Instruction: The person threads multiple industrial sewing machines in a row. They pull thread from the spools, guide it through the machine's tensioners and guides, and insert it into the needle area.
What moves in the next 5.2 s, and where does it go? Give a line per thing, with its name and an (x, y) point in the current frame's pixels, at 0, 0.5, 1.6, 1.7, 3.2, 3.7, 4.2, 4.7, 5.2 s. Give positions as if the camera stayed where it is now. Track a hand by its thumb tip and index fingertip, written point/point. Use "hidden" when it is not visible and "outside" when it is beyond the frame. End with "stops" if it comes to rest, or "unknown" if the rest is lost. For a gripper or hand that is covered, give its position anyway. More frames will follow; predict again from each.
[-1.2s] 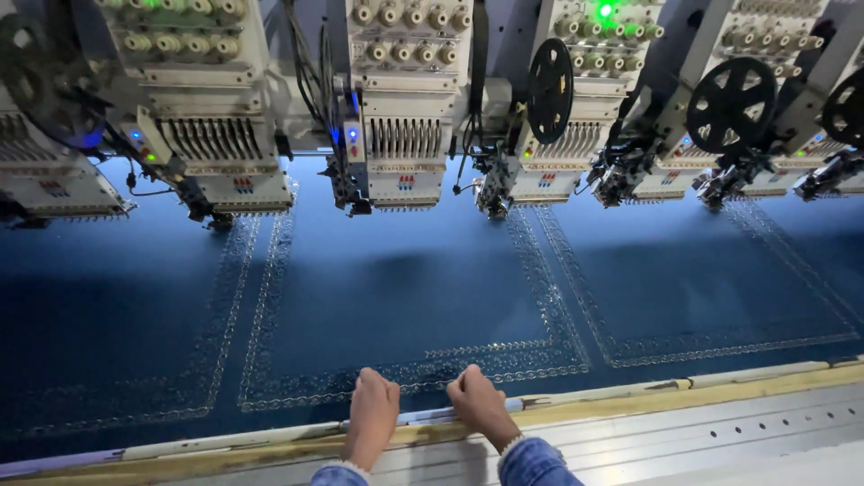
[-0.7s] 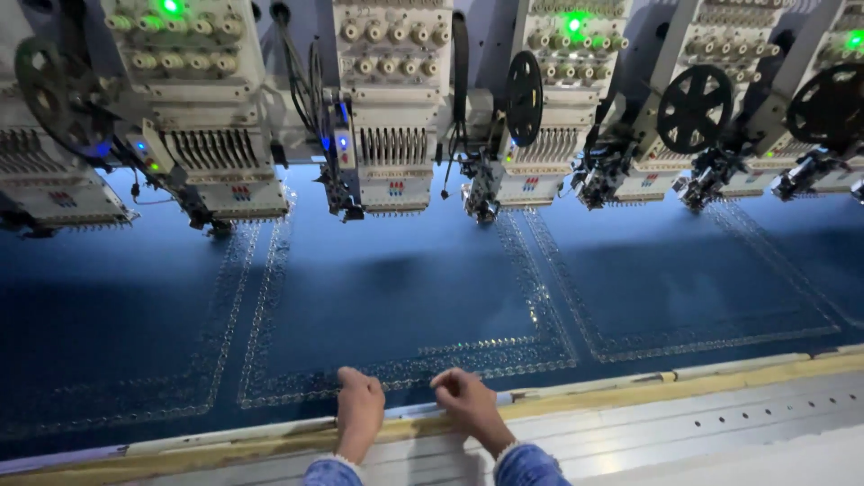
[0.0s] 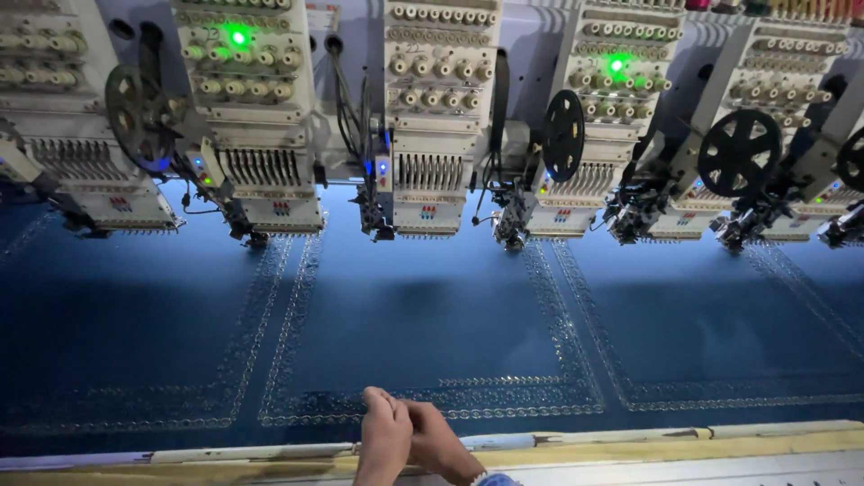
left hand: (391, 399)/(391, 405) (375, 376)/(387, 386) (288, 408)/(306, 417) (256, 412)/(263, 419) (165, 393)/(179, 416) (190, 382)/(201, 390) (203, 235)/(214, 228) (196, 202)/(205, 199) (175, 241)/(178, 241)
right hand: (382, 435)/(374, 418) (364, 441)/(355, 432) (331, 394)/(331, 398) (323, 406)/(320, 409) (283, 392)/(295, 410) (311, 345)/(305, 340) (315, 328)/(317, 327) (320, 333)/(319, 335) (312, 331)/(313, 327)

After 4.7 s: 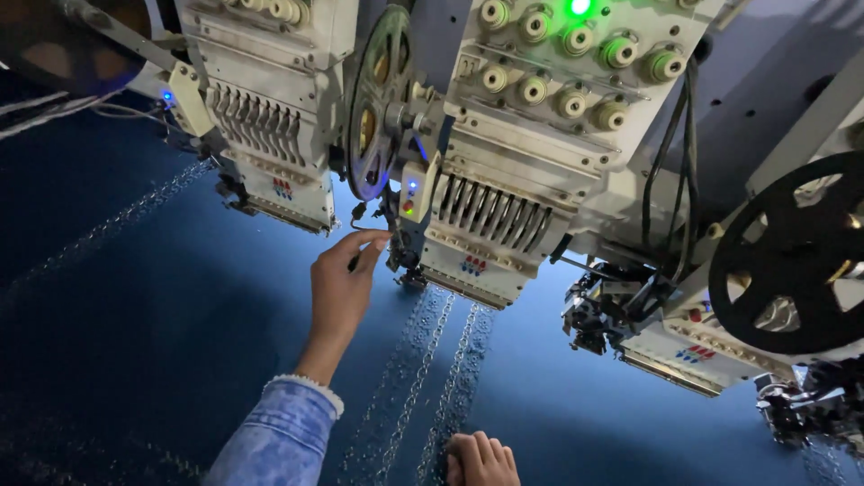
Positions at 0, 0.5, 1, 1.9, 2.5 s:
left hand: (381, 243)/(391, 238) (333, 291)/(333, 282) outside unknown
right hand: (454, 454)/(452, 454) (450, 456)/(451, 445) outside unknown

